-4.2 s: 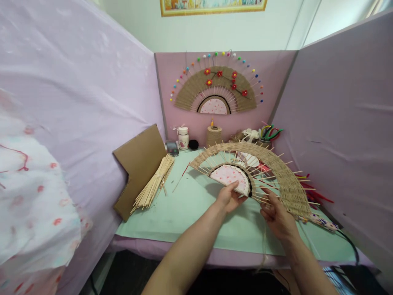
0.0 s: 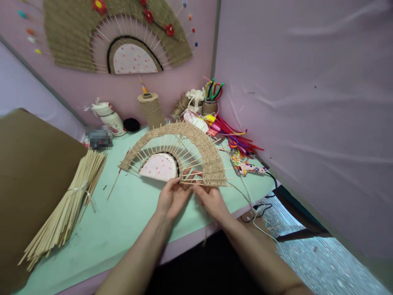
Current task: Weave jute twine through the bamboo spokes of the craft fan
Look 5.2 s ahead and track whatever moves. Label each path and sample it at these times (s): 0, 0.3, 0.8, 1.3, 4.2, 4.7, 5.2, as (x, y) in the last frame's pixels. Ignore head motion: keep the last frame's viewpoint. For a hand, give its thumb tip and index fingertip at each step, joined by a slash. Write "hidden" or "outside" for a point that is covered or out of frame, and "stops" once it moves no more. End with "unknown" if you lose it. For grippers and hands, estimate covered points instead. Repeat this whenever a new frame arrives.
half-woven bamboo and jute fan: (175, 153) (172, 150) (172, 152) (173, 152) (187, 175) (187, 174) (184, 173)
loose jute twine strand: (206, 215) (207, 211) (209, 211) (208, 208) hidden hidden (245, 225)
left hand: (182, 179)/(188, 168) (175, 179)/(179, 165) (175, 180)/(181, 166) (175, 181)/(182, 168) (175, 221)/(193, 211) (174, 219)/(192, 209) (175, 213)/(188, 203)
right hand: (193, 185)/(192, 188) (194, 197)/(202, 204) (195, 197)/(203, 206) (194, 199)/(203, 207) unknown

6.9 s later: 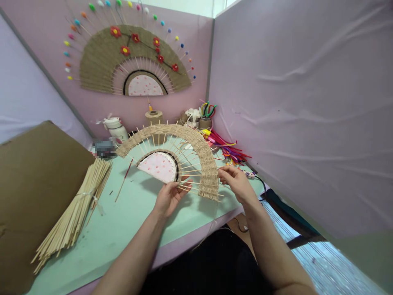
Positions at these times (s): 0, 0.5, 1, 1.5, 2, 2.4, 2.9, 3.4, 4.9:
half-woven bamboo and jute fan: (173, 152) (171, 150) (170, 152) (169, 152) (168, 152) (163, 152) (158, 153) (159, 156) (165, 169)
loose jute twine strand: (219, 205) (218, 206) (216, 206) (214, 209) (211, 210) (207, 210) (204, 214) stops
left hand: (180, 183)/(183, 178) (181, 183)/(182, 181) (179, 183)/(181, 177) (177, 182)/(181, 176) (175, 181)/(178, 174) (170, 179)/(174, 171) (168, 179)/(171, 172) (167, 180)/(169, 173) (180, 182)/(183, 180)
right hand: (218, 170)/(218, 172) (216, 170)/(219, 175) (215, 175)/(216, 177) (213, 177)/(213, 175) (215, 174)/(214, 176) (211, 182)/(206, 182) (203, 197)/(198, 186) (201, 187)/(201, 184) (204, 181)/(206, 186)

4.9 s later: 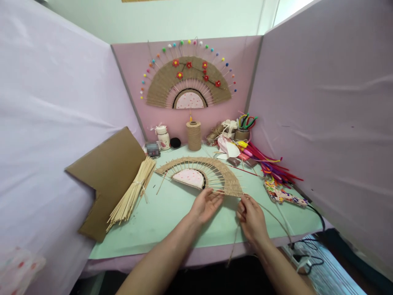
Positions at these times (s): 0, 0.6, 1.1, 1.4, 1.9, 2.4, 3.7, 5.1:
loose jute twine strand: (237, 229) (242, 225) (242, 221) (241, 217) (241, 217) (241, 219) (249, 226) (255, 231)
left hand: (214, 188)/(218, 187) (240, 196)/(244, 198) (161, 155)/(162, 147) unknown
right hand: (241, 193)/(242, 199) (244, 191)/(245, 196) (243, 191)/(244, 197) (242, 191)/(243, 197) (242, 191)/(242, 196) (242, 192)/(242, 196) (246, 203)/(240, 202) (247, 211)/(245, 214)

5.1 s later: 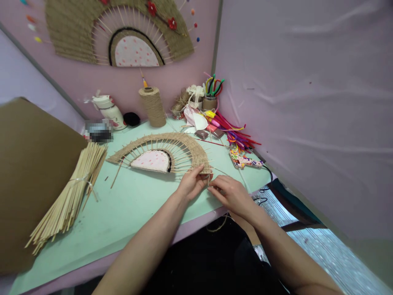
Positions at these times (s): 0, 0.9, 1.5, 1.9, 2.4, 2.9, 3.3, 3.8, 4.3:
loose jute twine strand: (218, 205) (220, 204) (220, 204) (222, 204) (222, 209) (223, 214) (217, 211) (210, 211) (203, 213)
right hand: (211, 188)/(210, 190) (217, 157)/(217, 152) (218, 157)/(216, 155) (216, 180)/(217, 179) (213, 190)/(209, 191) (213, 195)/(212, 198) (222, 192)/(222, 196) (244, 166)/(242, 154) unknown

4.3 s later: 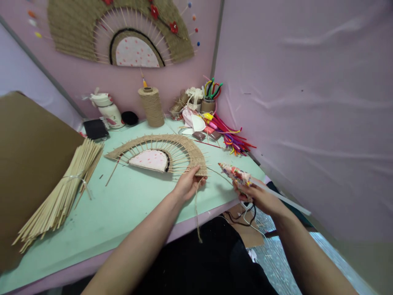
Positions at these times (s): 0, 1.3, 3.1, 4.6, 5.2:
loose jute twine strand: (196, 213) (187, 215) stops
colorful patterned hot glue gun: hidden (225, 179) (245, 171) (239, 179) (229, 184)

